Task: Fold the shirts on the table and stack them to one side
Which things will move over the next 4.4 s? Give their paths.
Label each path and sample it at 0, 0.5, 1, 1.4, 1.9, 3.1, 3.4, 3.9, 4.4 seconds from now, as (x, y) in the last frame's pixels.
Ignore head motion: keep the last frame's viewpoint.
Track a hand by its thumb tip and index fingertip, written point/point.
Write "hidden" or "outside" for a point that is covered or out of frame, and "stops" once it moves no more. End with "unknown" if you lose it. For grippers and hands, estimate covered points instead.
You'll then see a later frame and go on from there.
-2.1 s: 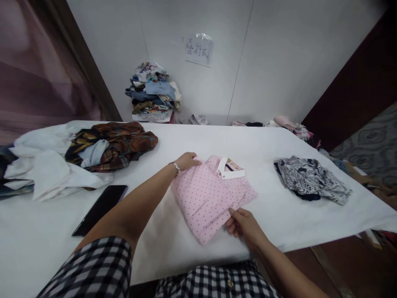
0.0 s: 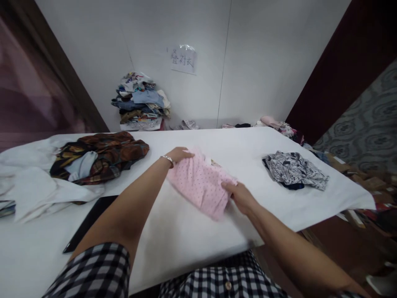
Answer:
pink polka dot shirt: (202, 184) (207, 196) (205, 207) (204, 210) (203, 210) (204, 211) (205, 211) (200, 212) (205, 203)
left hand: (195, 155)/(190, 155) (185, 206)/(183, 202) (180, 197)/(181, 200) (179, 211)/(176, 211) (184, 190)/(183, 186) (199, 213)/(198, 195) (195, 223)/(197, 225) (200, 227)/(208, 232) (202, 221)/(207, 225)
right hand: (221, 184)/(220, 181) (233, 206)/(228, 201) (237, 196)/(235, 186) (235, 210)/(235, 193) (220, 195)/(218, 184) (211, 208)/(206, 192) (225, 183)/(224, 176) (208, 194)/(211, 189) (219, 189)/(213, 181)

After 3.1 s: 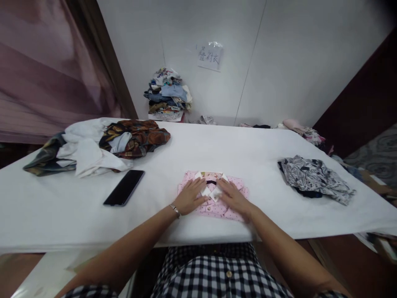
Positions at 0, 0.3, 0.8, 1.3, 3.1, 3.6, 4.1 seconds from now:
pink polka dot shirt: (212, 197) (213, 198) (208, 197) (214, 189) (229, 186) (318, 155) (310, 173)
left hand: (208, 198)/(208, 183) (203, 203)/(205, 207) (207, 207)/(213, 216) (209, 204)/(213, 210) (212, 176)/(202, 170) (213, 177)/(206, 172) (213, 180)/(207, 175)
right hand: (218, 196)/(216, 181) (235, 177)/(235, 171) (217, 183)/(221, 180) (229, 179)/(224, 172) (239, 184)/(241, 179) (326, 160)/(329, 158) (324, 179)/(323, 182)

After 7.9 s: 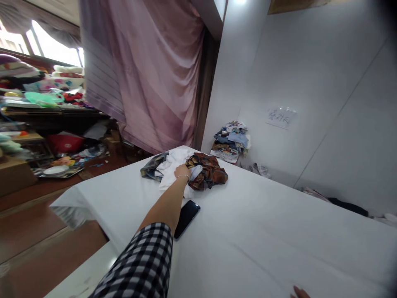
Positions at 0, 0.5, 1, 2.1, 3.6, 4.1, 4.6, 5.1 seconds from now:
black and gold floral shirt: (195, 168) (207, 163) (221, 177) (317, 271) (317, 271) (330, 262) (304, 256) (301, 260)
left hand: (191, 169)/(188, 168) (210, 144)/(208, 146) (272, 187)/(272, 190) (264, 269)/(263, 260) (255, 239)/(258, 222) unknown

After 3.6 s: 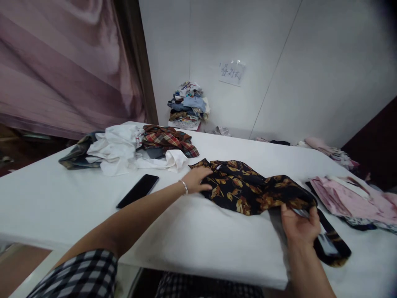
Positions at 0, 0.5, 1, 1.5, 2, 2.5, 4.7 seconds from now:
black and gold floral shirt: (251, 188) (261, 181) (239, 181) (242, 186) (240, 183) (251, 187) (230, 163)
right hand: (312, 205)/(305, 195) (317, 197)/(307, 192) (289, 192)/(282, 192) (287, 213)/(283, 213) (314, 220)/(313, 209) (279, 208)/(285, 176) (289, 177)/(287, 178)

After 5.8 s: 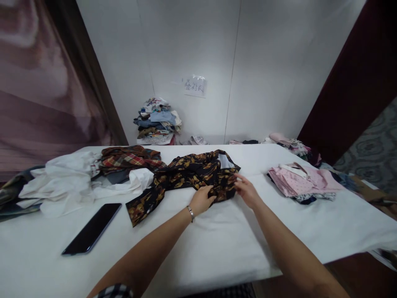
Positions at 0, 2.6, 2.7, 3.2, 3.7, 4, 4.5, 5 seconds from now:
black and gold floral shirt: (198, 172) (207, 200) (207, 201) (212, 197) (216, 182) (214, 180) (212, 184) (207, 190)
left hand: (215, 194)/(213, 185) (182, 222)/(185, 223) (176, 202)/(177, 201) (181, 181)/(179, 178) unknown

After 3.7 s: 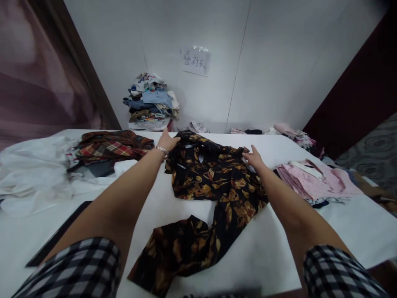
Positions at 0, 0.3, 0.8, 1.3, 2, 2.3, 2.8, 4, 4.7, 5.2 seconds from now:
black and gold floral shirt: (216, 178) (214, 178) (213, 184) (208, 194) (196, 187) (202, 183) hidden (220, 196) (219, 191) (216, 191)
right hand: (242, 153)/(247, 146) (250, 186)/(248, 181) (211, 251)/(201, 239) (278, 252)/(274, 249) (229, 186)/(225, 176) (270, 179)/(274, 176) unknown

